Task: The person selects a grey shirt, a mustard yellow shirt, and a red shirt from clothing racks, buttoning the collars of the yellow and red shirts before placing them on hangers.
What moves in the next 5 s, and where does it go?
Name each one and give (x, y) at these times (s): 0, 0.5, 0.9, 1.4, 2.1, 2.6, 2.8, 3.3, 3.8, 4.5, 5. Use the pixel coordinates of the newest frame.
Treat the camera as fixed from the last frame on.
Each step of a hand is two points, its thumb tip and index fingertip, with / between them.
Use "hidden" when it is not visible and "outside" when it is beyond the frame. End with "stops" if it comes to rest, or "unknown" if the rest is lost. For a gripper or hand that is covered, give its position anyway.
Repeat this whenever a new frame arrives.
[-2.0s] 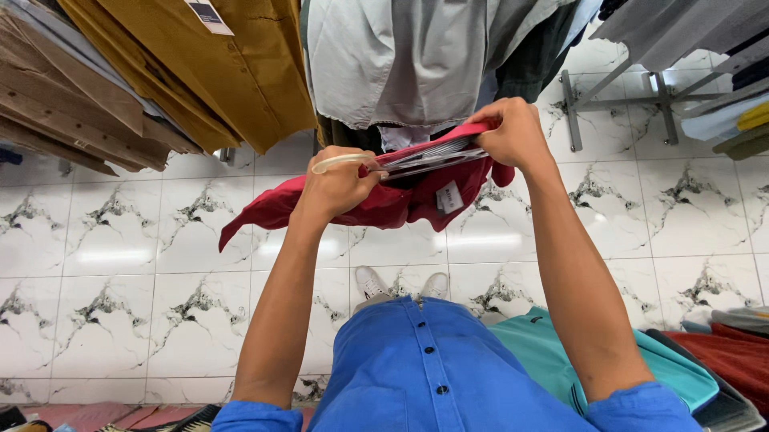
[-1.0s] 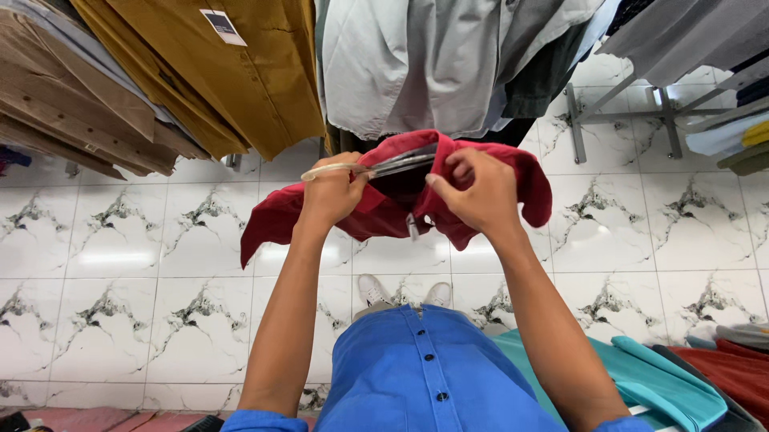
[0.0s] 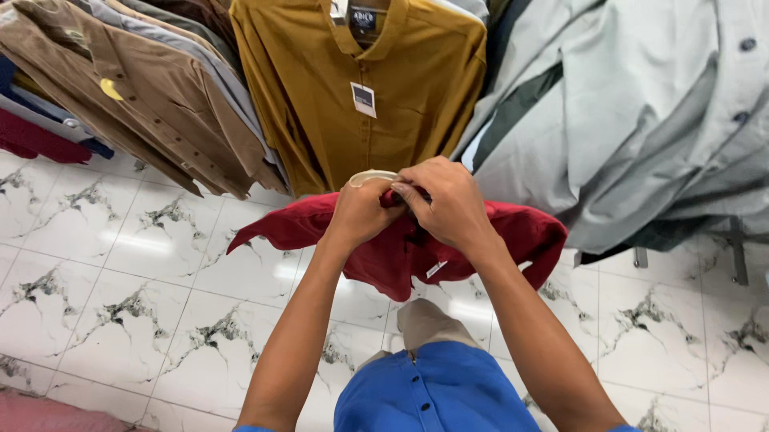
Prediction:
red collared shirt: (399, 248) (341, 158) (323, 105) (331, 108) (371, 157) (362, 145) (359, 138) (372, 140) (357, 150) (348, 151) (345, 151)
clear plastic hanger: (384, 190) (374, 109) (355, 44) (362, 71) stops
left hand: (404, 208)/(399, 194) (314, 120)/(311, 113) (293, 61)/(292, 60) (280, 51)/(286, 54) (263, 143)/(256, 134) (337, 178)/(340, 164) (339, 144)/(348, 134) (349, 134)/(362, 128) (349, 156)/(345, 152) (339, 163)/(343, 161) (338, 163)/(340, 160)
right hand: (396, 186)/(397, 183) (369, 67)/(371, 74) outside/(355, 5) (435, 103)/(441, 90) (448, 199)/(452, 207) (362, 175)/(374, 175) (359, 141)/(367, 152) (381, 135)/(390, 146) (367, 167)/(366, 169) (349, 177)/(351, 172) (349, 181)/(347, 175)

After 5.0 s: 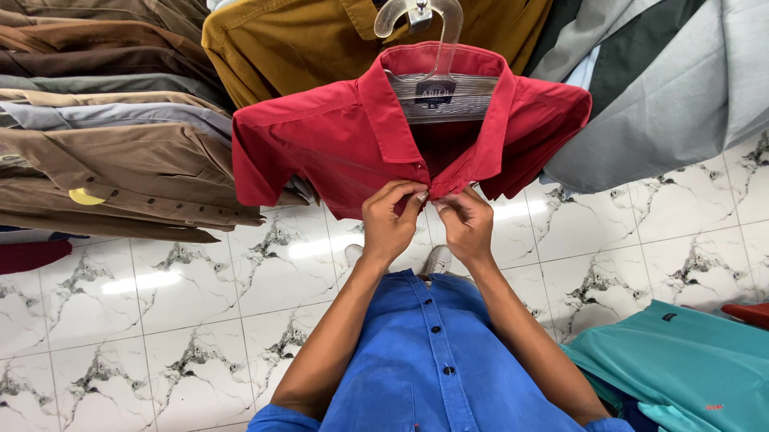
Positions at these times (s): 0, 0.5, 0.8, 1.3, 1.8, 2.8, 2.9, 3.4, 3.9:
left hand: (423, 191)/(427, 188) (425, 192)/(430, 189) (437, 202)/(430, 185) (426, 191)/(429, 186) (426, 188)/(428, 183) (430, 193)/(425, 188) stops
right hand: (435, 202)/(432, 197) (434, 202)/(435, 196) (434, 199)/(438, 194) (433, 196)/(435, 190) (436, 195)/(439, 186) (440, 195)/(442, 188) (445, 194)/(444, 187) (445, 189)/(441, 183) (445, 164)/(448, 165)

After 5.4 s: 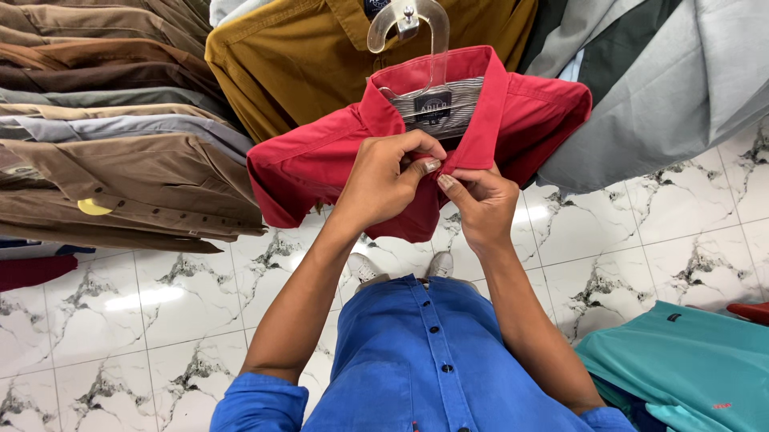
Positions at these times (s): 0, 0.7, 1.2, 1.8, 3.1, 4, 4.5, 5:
red collared shirt: (421, 162) (422, 156) (422, 148) (423, 143) (426, 156) (422, 146) stops
left hand: (438, 159)/(443, 158) (437, 160)/(433, 150) (435, 152)/(435, 153) (422, 148)/(427, 147) (422, 157)/(426, 163) (419, 153)/(427, 155) (424, 147)/(430, 140) (421, 146)/(420, 127)
right hand: (440, 181)/(449, 175) (437, 173)/(448, 164) (431, 164)/(444, 154) (436, 163)/(442, 147) (427, 170)/(435, 156) (425, 162)/(433, 147) stops

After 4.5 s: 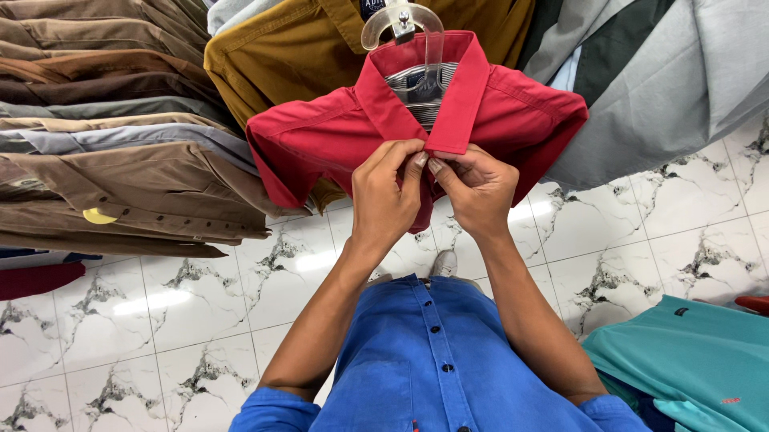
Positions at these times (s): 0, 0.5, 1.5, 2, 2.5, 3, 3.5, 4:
red collared shirt: (421, 144) (422, 149) (419, 142) (414, 142) (403, 148) (404, 142) (411, 148) (406, 141)
left hand: (421, 153)/(427, 145) (418, 152)/(416, 133) (417, 149)/(419, 133) (407, 143)/(399, 131) (336, 108)/(340, 87) (262, 135)/(255, 136) (277, 203)/(269, 194) (284, 203)/(240, 187)
right hand: (429, 161)/(433, 148) (428, 164)/(434, 147) (428, 158)/(437, 141) (443, 157)/(463, 106) (479, 93)/(485, 69) (533, 103)/(540, 107) (520, 164)/(517, 175) (463, 189)/(464, 201)

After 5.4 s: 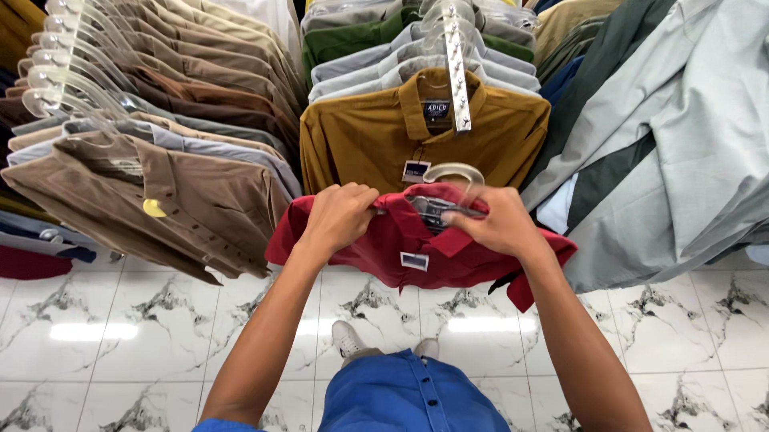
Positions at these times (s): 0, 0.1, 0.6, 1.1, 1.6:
red collared shirt: (415, 244) (418, 250) (430, 267) (441, 285) (428, 295)
clear plastic hanger: (454, 204) (458, 209) (475, 232) (466, 258) (470, 260)
left hand: (369, 209)/(369, 208) (370, 211)/(370, 212) (372, 232)/(370, 235) (376, 251)/(360, 225) (348, 267)/(341, 244)
right hand: (447, 220)/(456, 209) (447, 214)/(448, 197) (474, 250)/(471, 225) (478, 275)/(509, 287) (471, 289)/(502, 303)

